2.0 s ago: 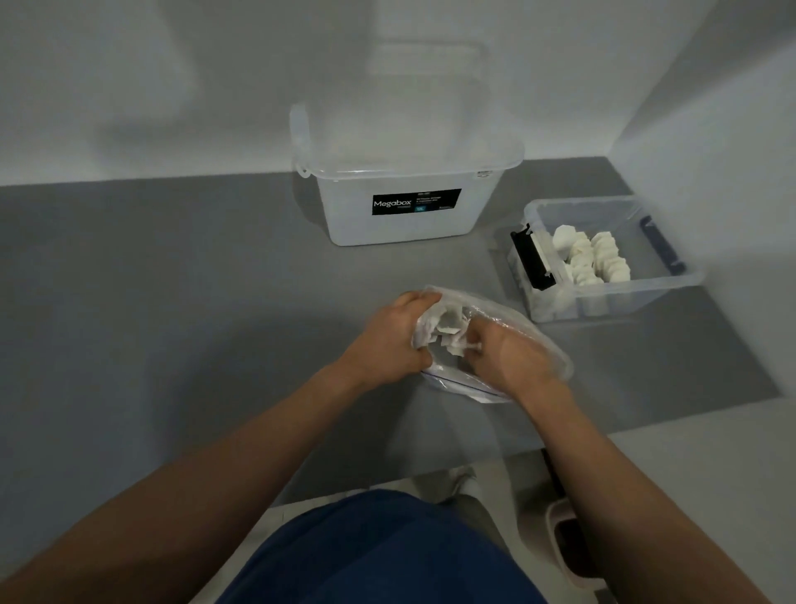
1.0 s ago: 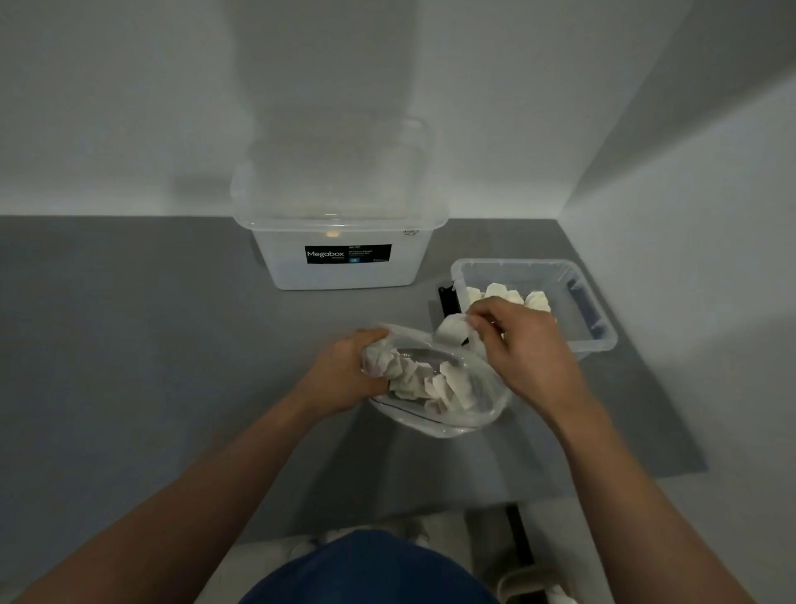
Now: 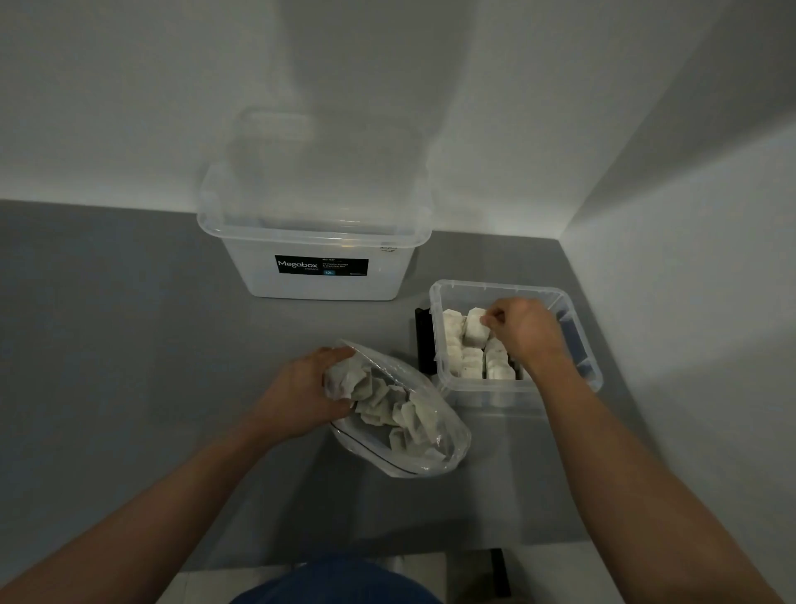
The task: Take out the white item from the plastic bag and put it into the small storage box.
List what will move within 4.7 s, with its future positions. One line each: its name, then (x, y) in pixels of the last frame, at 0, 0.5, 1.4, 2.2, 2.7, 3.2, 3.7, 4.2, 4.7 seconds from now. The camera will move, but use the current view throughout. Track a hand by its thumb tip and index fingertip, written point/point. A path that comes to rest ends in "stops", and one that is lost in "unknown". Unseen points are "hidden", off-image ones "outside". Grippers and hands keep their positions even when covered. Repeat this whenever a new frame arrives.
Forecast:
clear plastic zip bag: (398, 412) (399, 413) (400, 416) (400, 410) (392, 414) (380, 407) (364, 417) (359, 426) (362, 429)
left hand: (350, 405)/(352, 350) (342, 409)/(352, 352) (345, 408)/(355, 353) (348, 400)/(354, 346) (344, 406)/(356, 353) (311, 417)/(346, 362) (297, 419)/(322, 372) (301, 436)/(326, 379) (309, 434)/(322, 372)
right hand: (488, 315)/(492, 321) (494, 308)/(495, 313) (481, 368)/(475, 343) (480, 323)/(487, 327) (396, 377)/(393, 370) (379, 398)/(376, 394) (348, 390)/(353, 386) (360, 434)/(368, 432) (342, 434)/(348, 439)

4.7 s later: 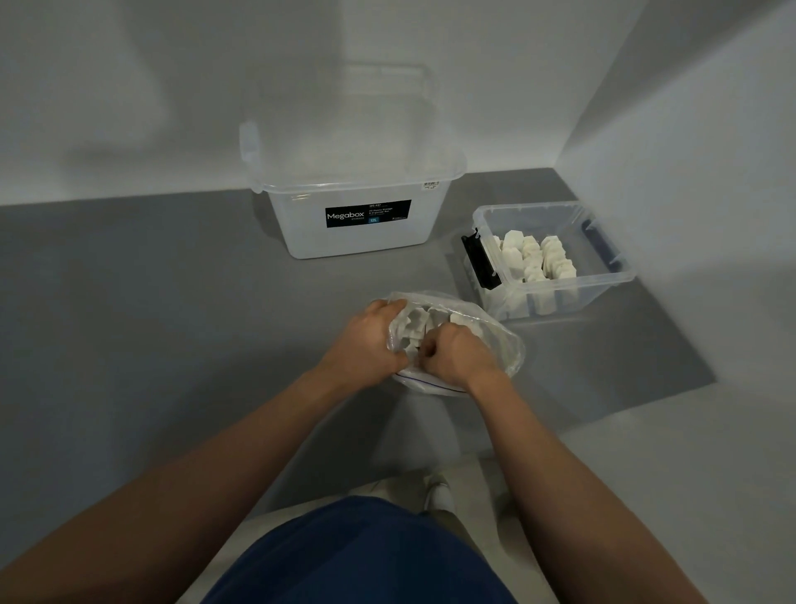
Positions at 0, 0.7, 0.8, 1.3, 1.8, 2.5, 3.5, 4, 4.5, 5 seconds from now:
clear plastic zip bag: (454, 342) (456, 350) (458, 351) (460, 349) (460, 347) (453, 342) (460, 335) (457, 345) (470, 344) (472, 329)
small white sachet: hidden hidden hidden hidden hidden (424, 336) (430, 310) (437, 313) (474, 291) (533, 249)
left hand: (408, 356)/(402, 304) (411, 362)/(409, 314) (412, 364)/(411, 313) (414, 366)/(410, 310) (408, 361)/(408, 306) (397, 352)/(408, 306) (422, 318)/(416, 316) (424, 325)/(420, 323) (428, 326)/(424, 308) (424, 312)/(420, 291)
right hand: (422, 361)/(427, 365) (450, 356)/(444, 351) (450, 358)/(452, 364) (448, 345)/(440, 343) (424, 352)/(416, 344) (445, 333)/(442, 327) (443, 317)/(439, 296) (439, 326)/(441, 321) (490, 279)/(482, 277) (536, 239)/(532, 241)

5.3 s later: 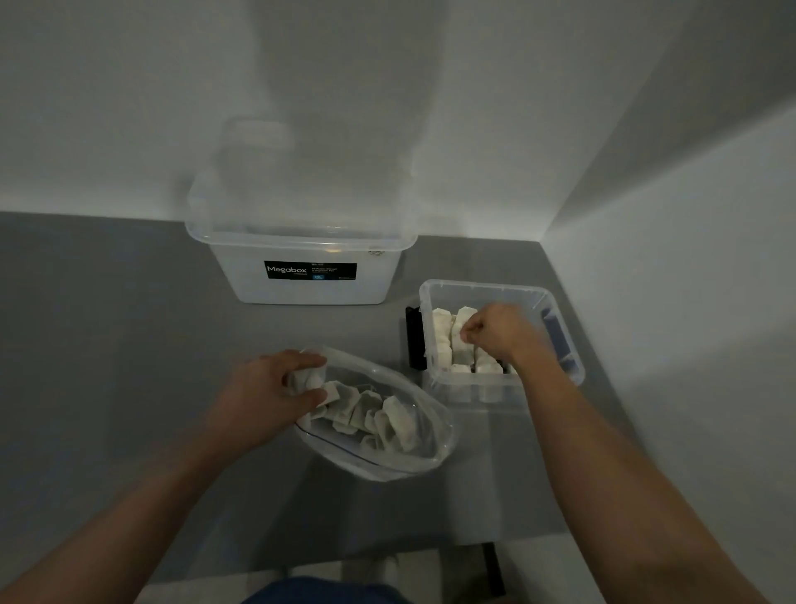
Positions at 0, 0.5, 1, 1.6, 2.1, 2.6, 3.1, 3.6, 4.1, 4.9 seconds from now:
clear plastic zip bag: (374, 416) (369, 419) (352, 418) (337, 412) (335, 422) (337, 420) (355, 417) (366, 413) (370, 413) (354, 423)
small white sachet: hidden hidden hidden (334, 394) (345, 362) (328, 387) (456, 313) (465, 351) (457, 353) (438, 358)
left hand: (325, 393)/(326, 359) (307, 421)/(318, 363) (303, 422)/(313, 372) (295, 406)/(311, 357) (321, 409)/(327, 370) (306, 392)/(304, 387) (316, 387)/(318, 367) (330, 384)/(329, 361) (313, 403)/(326, 360) (308, 421)/(323, 385)
right hand: (468, 337)/(464, 341) (410, 340)/(408, 351) (342, 395)/(349, 408) (349, 399)/(344, 398) (364, 382)/(360, 373) (330, 391)/(335, 366) (473, 309)/(469, 308) (475, 344)/(471, 349) (439, 324)/(439, 317) (340, 412)/(338, 401)

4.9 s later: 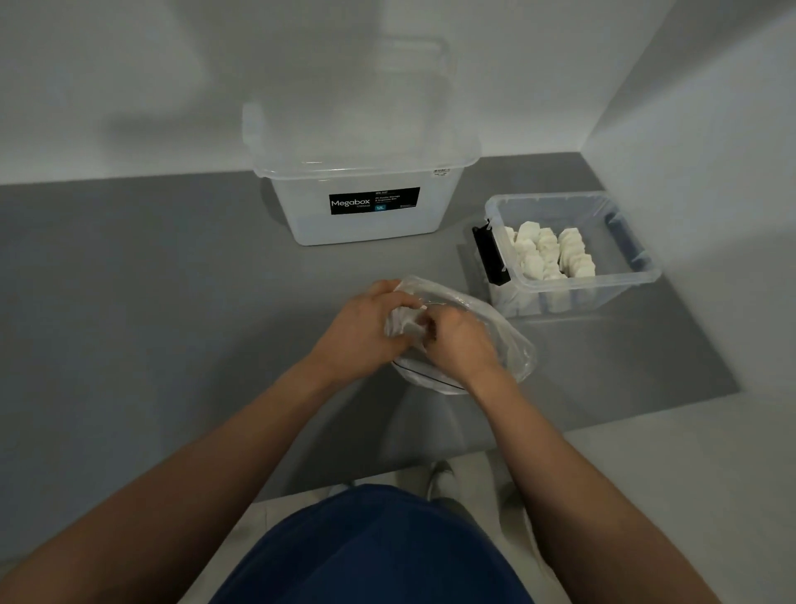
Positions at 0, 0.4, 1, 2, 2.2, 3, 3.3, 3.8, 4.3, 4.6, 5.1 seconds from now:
small white sachet: (413, 323) (452, 309) (437, 319) (537, 273) stops
small white sachet: hidden hidden hidden hidden hidden hidden (420, 319) (551, 253) (580, 234) (559, 241) (557, 241)
left hand: (413, 340)/(420, 305) (437, 335)/(435, 295) (426, 326)/(424, 314) (420, 320)/(426, 293) (422, 324)/(425, 291) (412, 338)/(429, 302) (412, 336)/(421, 306) (428, 328)/(423, 289) (415, 327)/(417, 288) (426, 326)/(424, 287) (430, 325)/(422, 289)
right hand: (427, 334)/(422, 325) (463, 324)/(466, 300) (443, 311)/(439, 299) (543, 264)/(541, 268) (560, 240)/(555, 249) (432, 313)/(433, 313) (435, 325)/(431, 324) (577, 244)/(574, 246) (592, 221)/(583, 227) (564, 232)/(561, 234) (580, 212)/(578, 218)

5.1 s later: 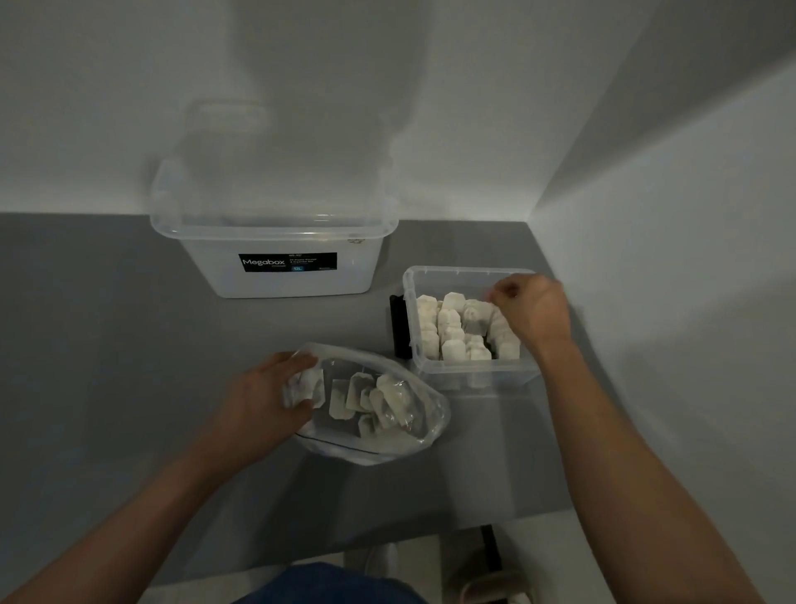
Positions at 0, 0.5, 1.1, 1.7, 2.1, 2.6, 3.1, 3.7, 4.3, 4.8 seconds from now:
clear plastic zip bag: (368, 403) (357, 405) (379, 404) (358, 403) (360, 401) (366, 414) (372, 419) stops
small white sachet: hidden hidden hidden hidden hidden (359, 372) (422, 292) (433, 301) (488, 333) (476, 329)
left hand: (309, 406)/(315, 362) (300, 414)/(310, 365) (299, 420)/(316, 385) (324, 418)/(331, 422) (344, 404)/(342, 405) (351, 374)/(353, 362) (425, 285)/(426, 275) (438, 287)/(442, 285) (494, 323)/(491, 318) (479, 316)/(469, 309)
right hand: (495, 291)/(494, 296) (350, 400)/(339, 393) (360, 395)/(354, 389) (395, 420)/(387, 411) (407, 404)/(404, 391) (417, 391)/(413, 385) (508, 304)/(503, 307) (488, 301)/(486, 300) (562, 342)/(561, 340) (562, 343)/(561, 336)

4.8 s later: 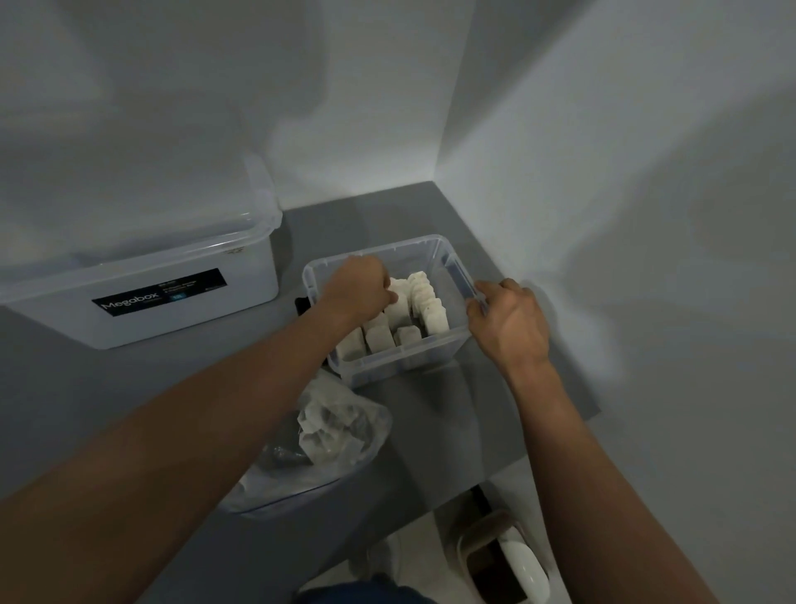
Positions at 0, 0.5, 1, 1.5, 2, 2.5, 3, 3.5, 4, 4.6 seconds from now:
clear plastic zip bag: (313, 443) (313, 443) (287, 419) (265, 428) (266, 424) (296, 418) (296, 418) (295, 418) (302, 425) (331, 438)
small white sachet: hidden hidden hidden (236, 414) (212, 427) (389, 280) (403, 318) stops
left hand: (395, 295)/(384, 290) (248, 378)/(220, 374) (181, 452)/(204, 443) (173, 460)/(196, 405) (197, 446)/(206, 393) (224, 431)/(225, 399) (233, 426)/(228, 391) (237, 432)/(236, 385) (225, 462)/(247, 394) (237, 475)/(262, 405)
right hand: (480, 302)/(478, 295) (423, 304)/(430, 284) (263, 432)/(254, 416) (238, 435)/(245, 421) (229, 412)/(230, 408) (405, 267)/(402, 268) (408, 297)/(407, 307) (410, 278)/(411, 273) (296, 452)/(304, 440) (318, 459)/(333, 437)

